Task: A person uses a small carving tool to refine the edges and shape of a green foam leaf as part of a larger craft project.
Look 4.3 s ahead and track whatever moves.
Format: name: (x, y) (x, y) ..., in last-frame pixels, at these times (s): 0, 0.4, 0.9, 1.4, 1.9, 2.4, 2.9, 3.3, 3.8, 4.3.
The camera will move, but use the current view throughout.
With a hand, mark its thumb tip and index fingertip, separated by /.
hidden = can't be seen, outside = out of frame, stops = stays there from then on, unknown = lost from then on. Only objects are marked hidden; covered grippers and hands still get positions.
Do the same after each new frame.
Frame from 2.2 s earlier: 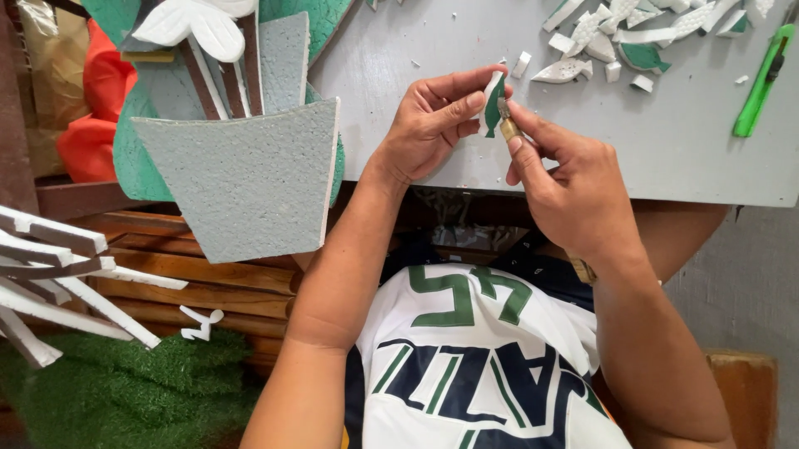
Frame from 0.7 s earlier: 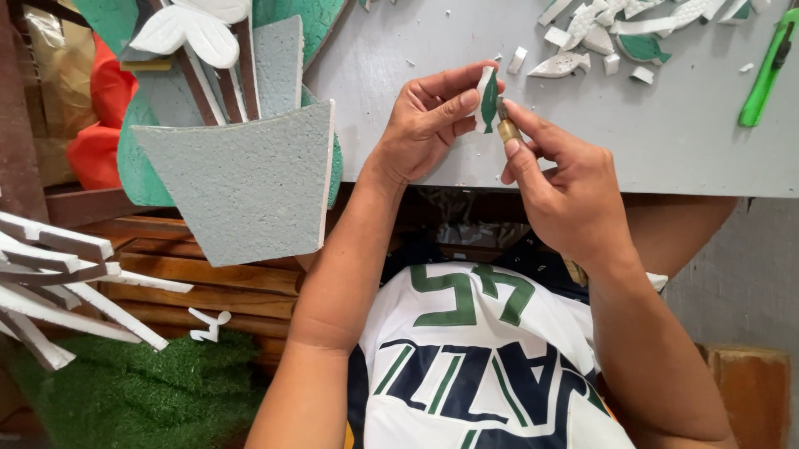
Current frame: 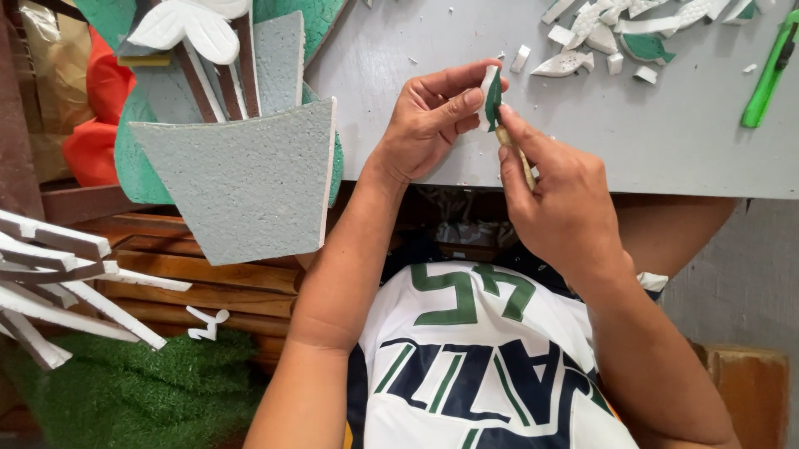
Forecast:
wooden-handled carving tool: (506, 140) (506, 147) (508, 138) (511, 145) (516, 146) (521, 143) (513, 145) (509, 146) (522, 127) (509, 142)
right hand: (509, 153)/(499, 108) (513, 162)/(498, 119) (515, 152)/(502, 109) (516, 158)/(500, 117) (524, 150)/(503, 127) (526, 153)/(512, 119) (517, 156)/(503, 120) (514, 155)/(500, 120) (523, 144)/(520, 97) (513, 153)/(503, 117)

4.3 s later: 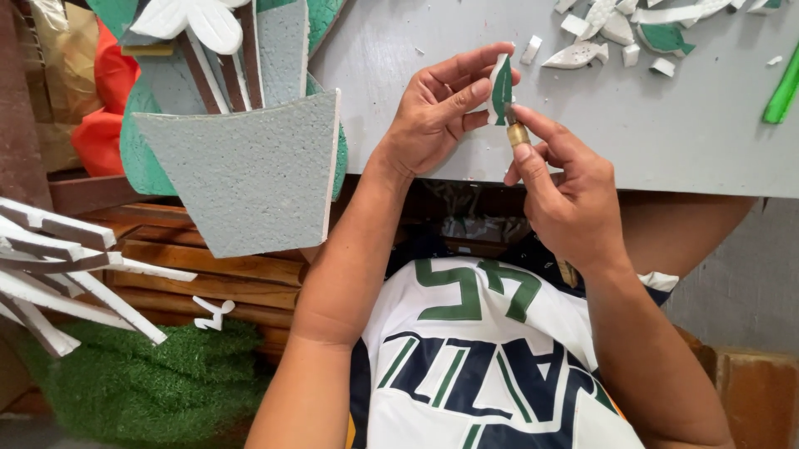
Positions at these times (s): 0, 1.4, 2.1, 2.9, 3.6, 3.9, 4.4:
green foam leaf: (502, 90) (501, 85) (499, 68) (492, 40) (500, 40) (503, 41) (505, 46)
wooden-handled carving tool: (518, 136) (545, 88) (579, 72) (550, 83) (518, 96) (518, 94) (525, 84)
left hand: (489, 88)/(509, 51) (488, 83)/(503, 37) (500, 64)/(499, 30) (493, 54)/outside (491, 47)/outside (494, 49)/outside (501, 56)/(499, 5)
right hand: (521, 148)/(512, 110) (501, 98)/(519, 90) (571, 78)/(542, 66) (549, 96)/(549, 48) (520, 107)/(507, 71) (519, 108)/(506, 72) (528, 98)/(517, 58)

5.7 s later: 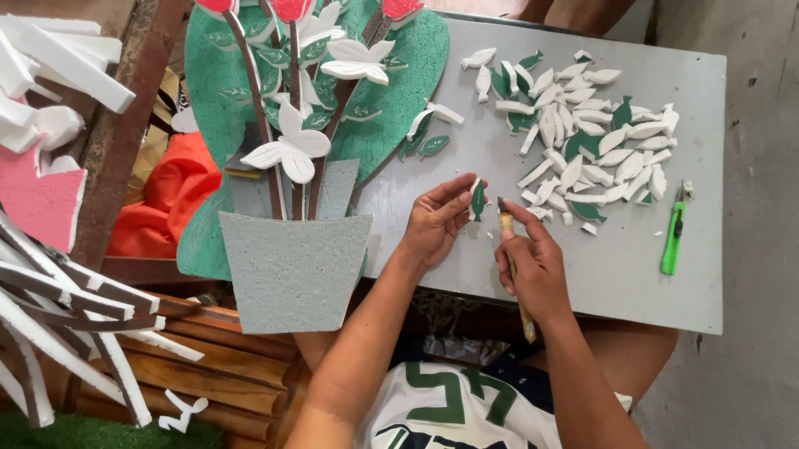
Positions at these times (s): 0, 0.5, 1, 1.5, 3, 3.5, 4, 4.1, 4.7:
green foam leaf: (477, 200) (477, 202) (477, 202) (477, 205) (485, 208) (496, 205) (487, 209) (481, 212) (487, 197)
wooden-handled carving tool: (506, 223) (507, 225) (497, 221) (493, 222) (498, 226) (511, 223) (499, 229) (491, 232) (494, 215)
left hand: (469, 196)/(471, 173) (468, 200)/(473, 178) (468, 198)/(473, 178) (468, 201)/(473, 181) (475, 204)/(479, 183) (487, 200)/(493, 179) (480, 203)/(484, 182) (474, 206)/(479, 185) (480, 191)/(485, 172)
right hand: (509, 234)/(502, 204) (511, 233)/(502, 205) (501, 230)/(492, 204) (498, 230)/(489, 207) (501, 233)/(491, 209) (514, 229)/(504, 206) (502, 237)/(492, 213) (494, 239)/(487, 215) (495, 221)/(490, 198)

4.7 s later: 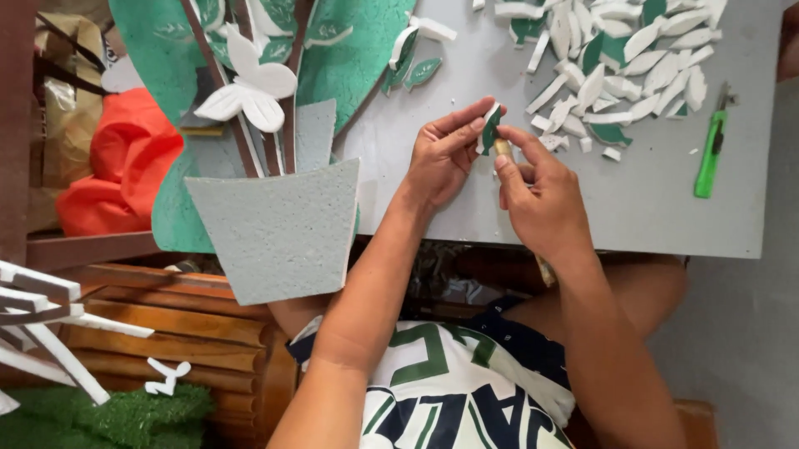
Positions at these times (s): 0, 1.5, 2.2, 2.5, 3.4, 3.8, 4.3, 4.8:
wooden-handled carving tool: (502, 150) (506, 152) (506, 144) (509, 144) stops
right hand: (505, 158)/(496, 130) (512, 162)/(498, 130) (510, 154)/(499, 123) (515, 154)/(500, 124) (515, 156)/(500, 127) (524, 152)/(507, 121) stops

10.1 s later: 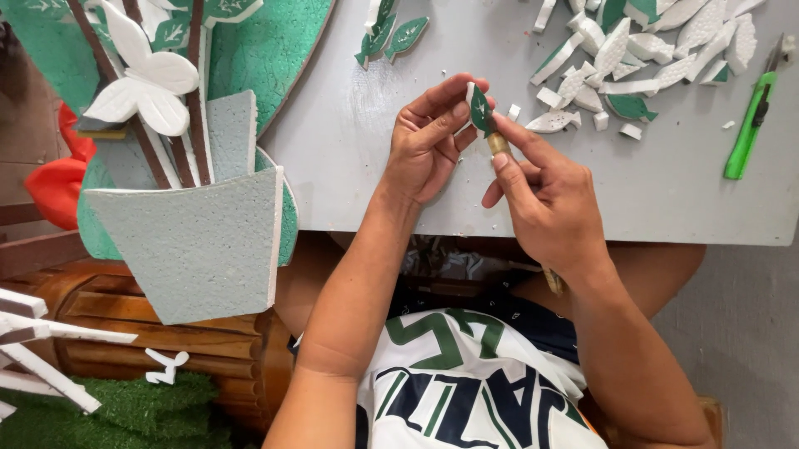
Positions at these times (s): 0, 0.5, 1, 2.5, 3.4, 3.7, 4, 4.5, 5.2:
green foam leaf: (479, 109) (482, 111) (477, 108) (483, 108) (480, 105) (486, 111) (489, 112) (492, 114) (494, 117)
wooden-handled carving tool: (498, 146) (500, 134) (499, 160) (532, 121) (496, 159) (497, 151) (497, 150) (498, 151) (500, 157)
left hand: (464, 110)/(469, 80) (466, 112)/(472, 74) (460, 105)/(468, 84) (487, 127)/(484, 82) (468, 115)/(476, 73) (473, 118)/(479, 77) (477, 121)/(485, 81) (477, 116)/(488, 82) (479, 119)/(488, 88)
right hand: (499, 158)/(489, 116) (488, 151)/(495, 94) (495, 183)/(486, 142) (512, 128)/(533, 85) (504, 172)/(499, 125) (504, 160)/(493, 126) (504, 161)/(491, 125) (504, 162)/(493, 128) (506, 168)/(497, 134)

